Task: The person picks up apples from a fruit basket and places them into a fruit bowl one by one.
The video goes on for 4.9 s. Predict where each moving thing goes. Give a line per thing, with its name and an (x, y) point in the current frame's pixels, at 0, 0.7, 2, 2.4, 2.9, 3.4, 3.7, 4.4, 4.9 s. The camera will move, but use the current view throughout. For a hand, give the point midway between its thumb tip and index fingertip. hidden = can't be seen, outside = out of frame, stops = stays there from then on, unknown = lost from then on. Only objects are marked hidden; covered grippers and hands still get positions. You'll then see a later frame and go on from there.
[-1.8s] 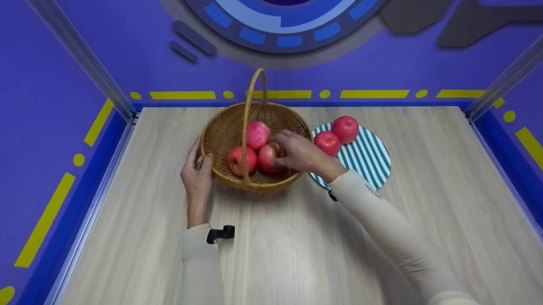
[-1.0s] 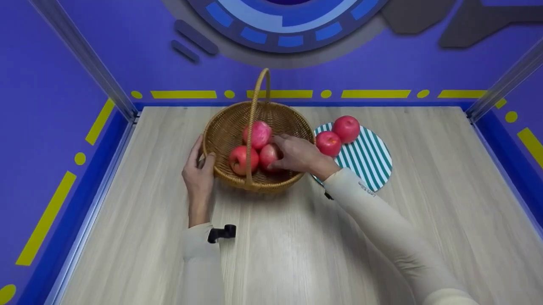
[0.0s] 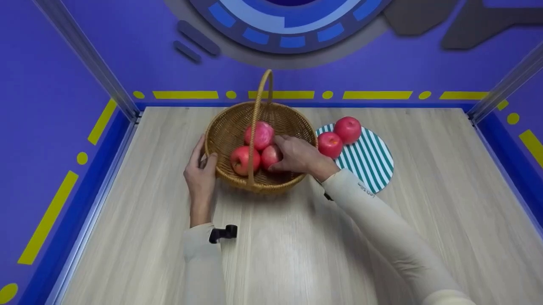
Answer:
red apple with pale patch: (274, 158) (272, 156) (294, 136) (314, 134) (339, 133) (351, 136) (355, 139) (357, 144) (358, 148)
right hand: (274, 159) (273, 158) (299, 138) (321, 135) (346, 134) (358, 137) (362, 140) (364, 144) (365, 147)

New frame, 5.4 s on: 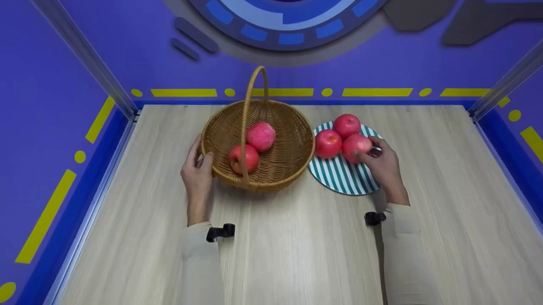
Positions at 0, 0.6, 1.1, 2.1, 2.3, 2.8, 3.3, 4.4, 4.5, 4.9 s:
right hand: (365, 147) (369, 143) (372, 141) (359, 135) (353, 133) (332, 132) (314, 131) (298, 134) stops

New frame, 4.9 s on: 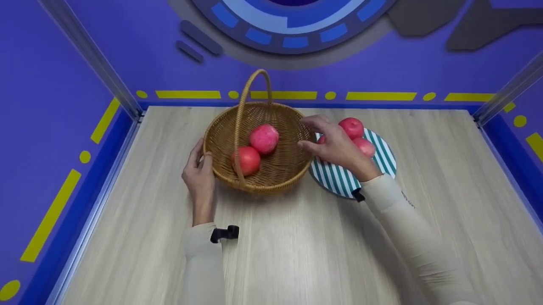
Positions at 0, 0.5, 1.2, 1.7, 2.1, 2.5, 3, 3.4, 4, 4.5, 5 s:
pinkish-red apple: (264, 138) (264, 138) (264, 138) (267, 139) (268, 139) (271, 142) (273, 143) (274, 138) (280, 135) (290, 135) (305, 134)
right hand: (302, 137) (299, 137) (283, 136) (272, 137) (270, 140) (277, 142) (276, 142) (277, 138) (285, 135) (298, 135) (314, 137)

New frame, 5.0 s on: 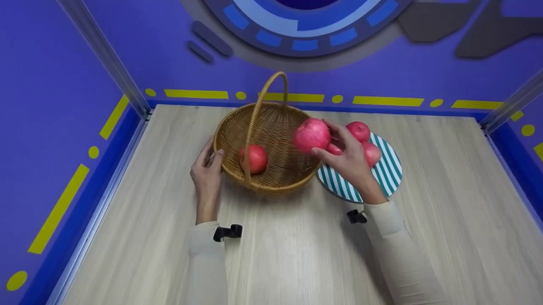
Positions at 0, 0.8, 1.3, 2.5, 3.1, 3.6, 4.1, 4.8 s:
pinkish-red apple: (312, 136) (339, 136) (361, 133) (395, 138) (397, 145) (395, 152) stops
right hand: (320, 139) (348, 140) (370, 137) (404, 139) (406, 146) (403, 153) (403, 156) (401, 159)

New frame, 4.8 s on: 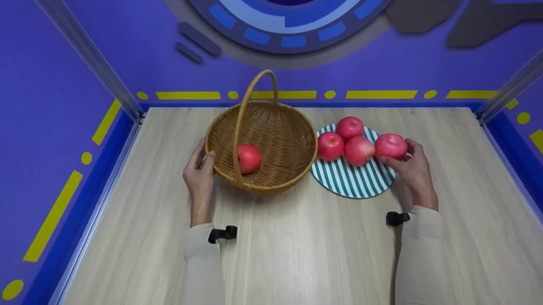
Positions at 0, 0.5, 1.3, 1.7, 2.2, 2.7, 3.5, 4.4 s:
right hand: (396, 152) (397, 150) (407, 141) (405, 137) (382, 138) (366, 140) (359, 142) (295, 153)

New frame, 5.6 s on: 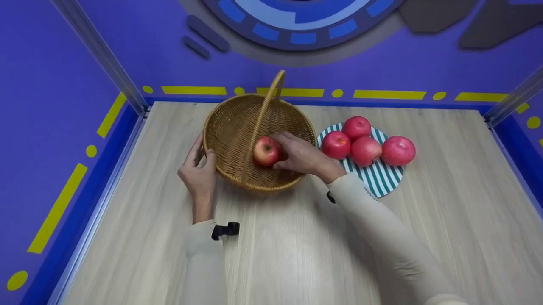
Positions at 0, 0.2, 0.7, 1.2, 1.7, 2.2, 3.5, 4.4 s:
red apple with yellow top: (267, 152) (267, 151) (267, 151) (266, 151) (267, 152) (266, 147) (302, 145) (332, 145)
right hand: (274, 155) (273, 154) (271, 153) (269, 152) (269, 153) (272, 149) (310, 148) (338, 148)

